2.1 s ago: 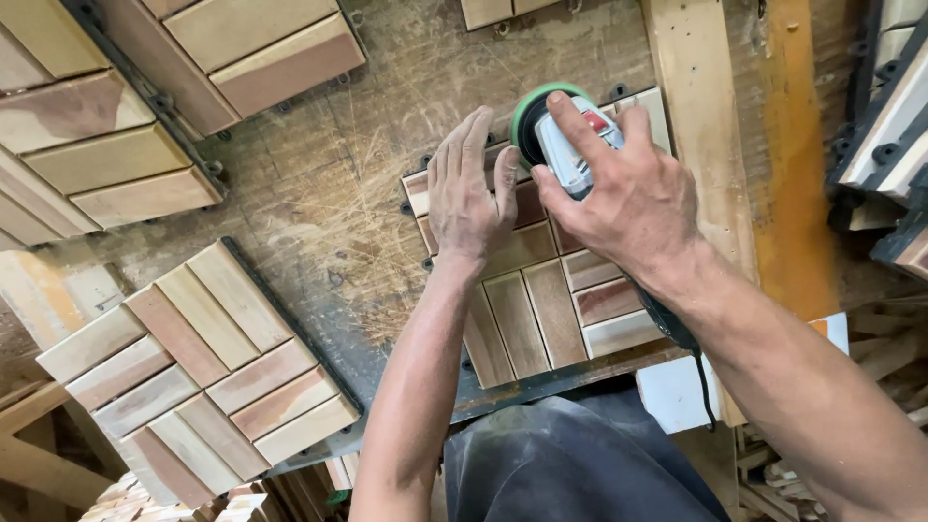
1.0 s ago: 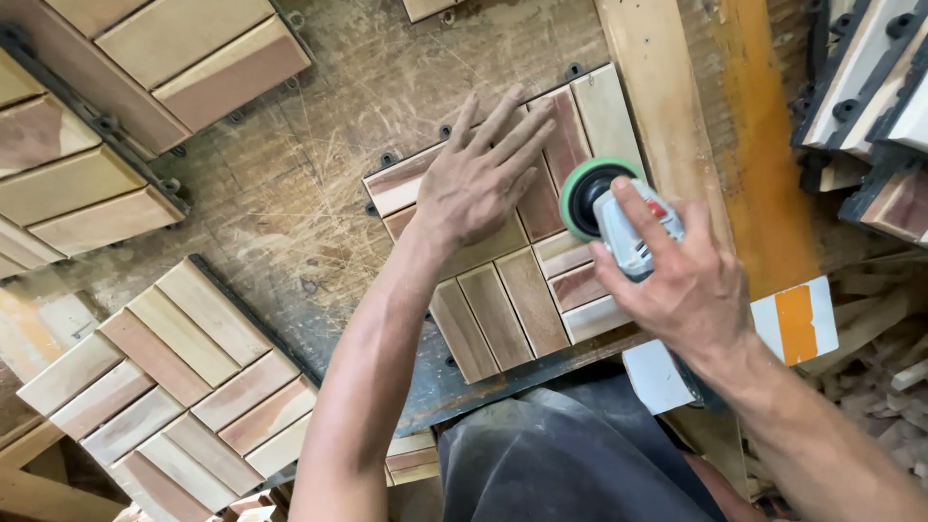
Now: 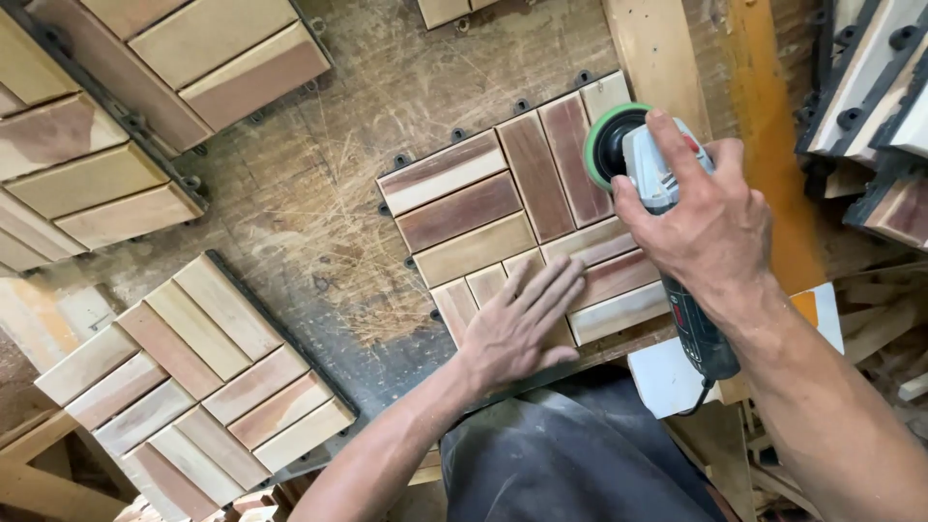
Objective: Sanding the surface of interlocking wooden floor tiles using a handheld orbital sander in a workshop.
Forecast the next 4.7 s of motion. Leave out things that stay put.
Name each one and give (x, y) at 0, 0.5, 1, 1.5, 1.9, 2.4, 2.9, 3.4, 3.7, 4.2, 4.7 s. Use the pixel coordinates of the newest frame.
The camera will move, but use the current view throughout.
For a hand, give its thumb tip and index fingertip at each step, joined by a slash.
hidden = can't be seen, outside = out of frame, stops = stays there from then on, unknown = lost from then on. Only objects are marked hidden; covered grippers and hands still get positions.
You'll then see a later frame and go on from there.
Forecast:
handheld sander with green pad: (667, 196) (637, 304) (659, 301) (700, 271) (612, 329) (693, 319) (644, 330) (724, 333) (650, 374) (707, 346) (691, 278)
left hand: (585, 360)/(587, 277) (534, 243)/(524, 195) (612, 190)/(633, 123) (642, 134)/(655, 57) (642, 134)/(655, 59) (643, 133)/(653, 61) (644, 135)/(652, 60) (639, 210)/(656, 129) (629, 248)/(658, 190) (581, 199)/(575, 127) (564, 177)/(572, 123)
right hand: (619, 185)/(654, 116) (589, 311)/(611, 252) (611, 307)/(644, 246) (658, 257)/(707, 196) (567, 333)/(592, 280) (644, 317)/(692, 259) (599, 335)/(635, 282) (680, 319)/(735, 267) (602, 382)/(640, 333) (657, 343)/(701, 287) (651, 284)/(680, 215)

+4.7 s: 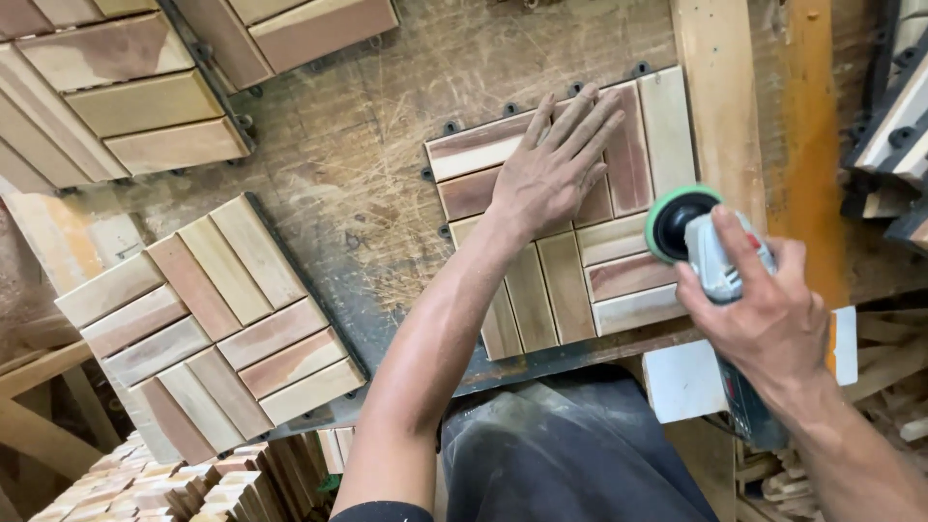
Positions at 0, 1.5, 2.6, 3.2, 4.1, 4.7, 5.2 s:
handheld sander with green pad: (724, 276) (496, 192) (573, 249) (525, 276) (553, 269) (556, 311) (573, 354)
left hand: (606, 166)/(622, 112) (419, 215)/(391, 181) (457, 159)/(449, 126) (473, 157)/(465, 119) (496, 141)/(502, 105) stops
right hand: (681, 279)/(721, 212) (460, 210)/(456, 134) (535, 267)/(546, 189) (489, 293)/(486, 228) (521, 297)/(509, 229) (533, 343)/(516, 282) (548, 373)/(533, 325)

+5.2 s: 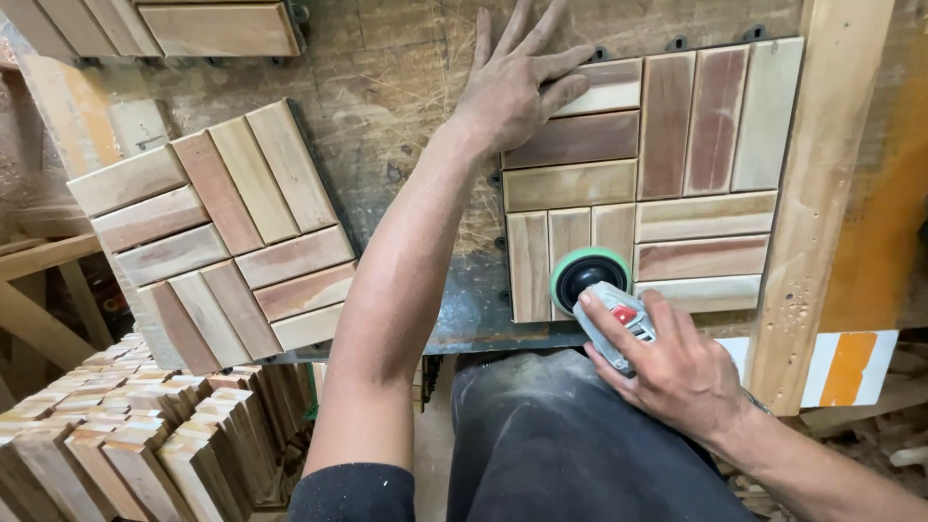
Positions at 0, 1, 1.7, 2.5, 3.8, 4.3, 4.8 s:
handheld sander with green pad: (621, 331) (664, 279) (803, 235) (823, 202) (820, 307) (644, 317) (590, 338)
left hand: (585, 80)/(595, 47) (584, 77)/(594, 40) (628, 219)/(606, 139) (629, 197)/(589, 99) (752, 137)/(777, 46) (653, 117)/(678, 56) (606, 101)/(630, 63)
right hand: (586, 346)/(584, 294) (618, 300)/(638, 233) (751, 225)/(824, 156) (794, 174)/(880, 99) (775, 289)/(853, 240) (597, 332)/(625, 278) (562, 365)/(552, 311)

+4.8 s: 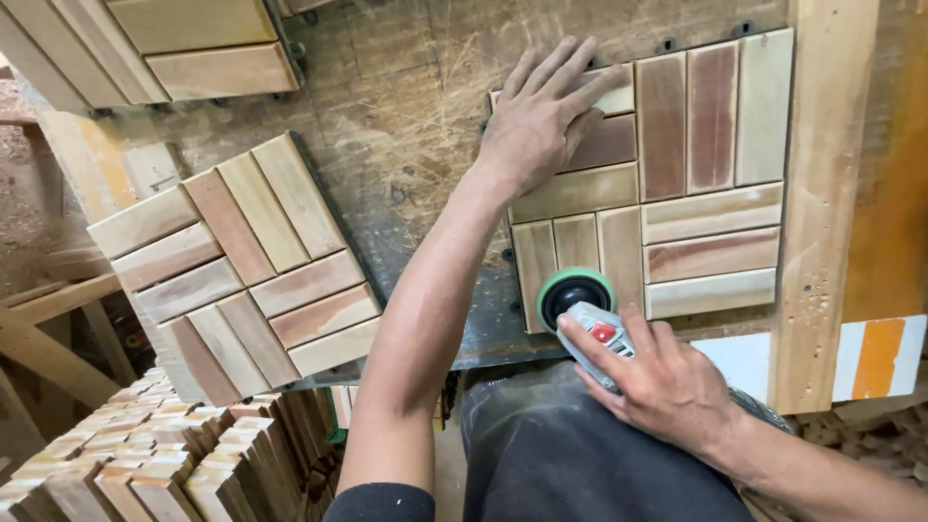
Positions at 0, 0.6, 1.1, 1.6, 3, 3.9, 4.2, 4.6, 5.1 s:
handheld sander with green pad: (603, 345) (573, 334) (599, 230) (691, 178) (597, 129) (741, 212) (836, 127) (832, 123) (789, 93)
left hand: (599, 110)/(620, 71) (585, 108)/(626, 73) (549, 56)/(551, 28) (606, 237)/(544, 180) (578, 248)/(469, 186) (622, 108)/(589, 27) (643, 78)/outside (645, 73)/outside (632, 60)/outside
right hand: (578, 374)/(562, 320) (555, 365)/(531, 315) (552, 258)/(563, 181) (636, 182)/(677, 90) (547, 138)/(566, 40) (683, 234)/(720, 151) (785, 113)/(852, 21) (782, 108)/(851, 22) (733, 81)/outside

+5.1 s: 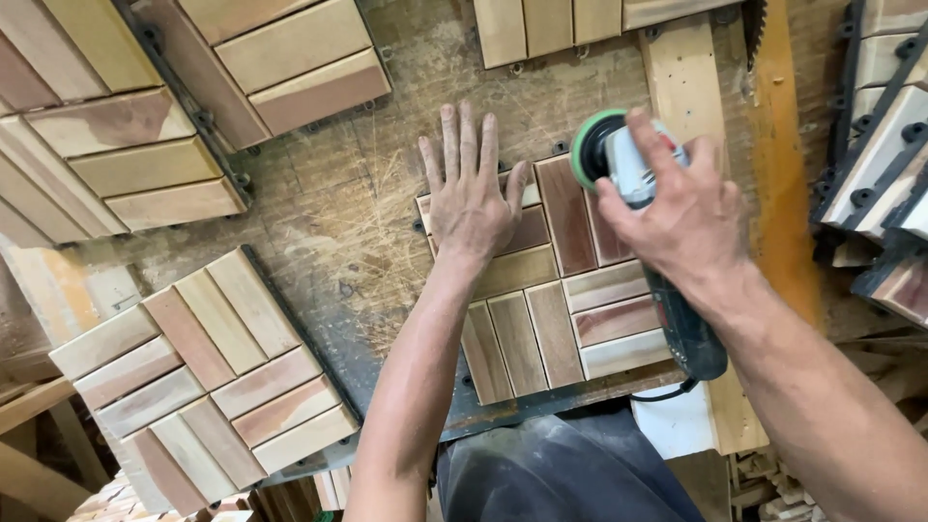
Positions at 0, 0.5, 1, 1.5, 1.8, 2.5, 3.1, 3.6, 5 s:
handheld sander with green pad: (645, 191) (641, 176) (608, 178) (616, 172) (638, 216) (675, 295) (695, 351) (706, 313) (678, 359)
left hand: (527, 164)/(489, 115) (520, 163)/(487, 118) (510, 160)/(484, 117) (509, 160)/(486, 118) (518, 165)/(494, 118) (576, 222)/(608, 180) (619, 232)/(653, 187) (641, 191)/(655, 132) (469, 234)/(445, 191)
right hand: (601, 184)/(637, 103) (595, 161)/(641, 87) (566, 175)/(598, 95) (576, 166)/(609, 91) (597, 221)/(621, 142) (633, 297)/(672, 234) (648, 356)/(693, 299) (659, 313)/(706, 253) (641, 348)/(688, 296)

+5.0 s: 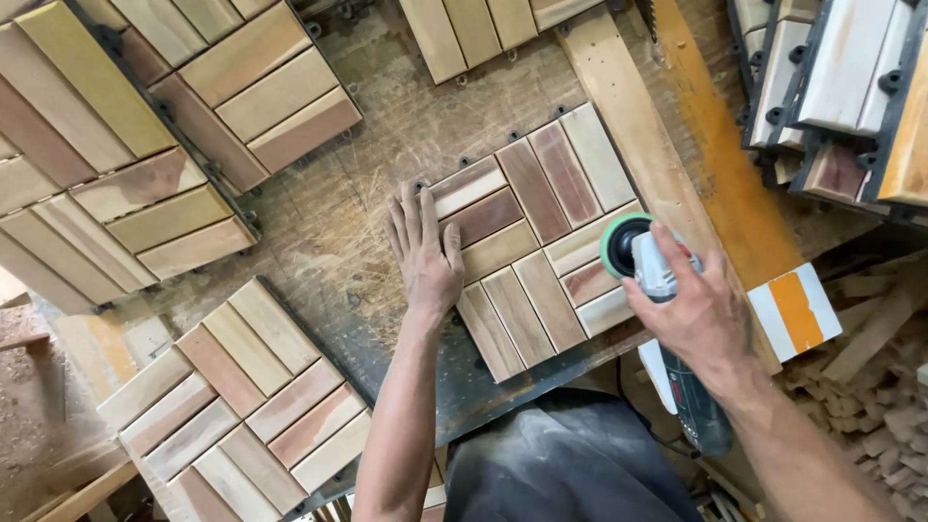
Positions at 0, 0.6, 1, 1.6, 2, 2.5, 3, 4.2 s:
handheld sander with green pad: (663, 287) (680, 315) (644, 358) (696, 266) (572, 239) (516, 179) (445, 219) (535, 295)
left hand: (456, 224)/(427, 190) (501, 248)/(456, 206) (577, 227)/(552, 171) (495, 233)/(464, 198) (446, 238)/(416, 209) (458, 296)/(435, 270) (464, 304)/(436, 279) (425, 237)/(407, 214)
right hand: (628, 286)/(656, 230) (650, 328)/(664, 273) (606, 381)/(621, 321) (663, 269)/(677, 217) (539, 250)/(544, 188) (481, 187)/(490, 119) (423, 238)/(410, 176) (514, 314)/(509, 258)

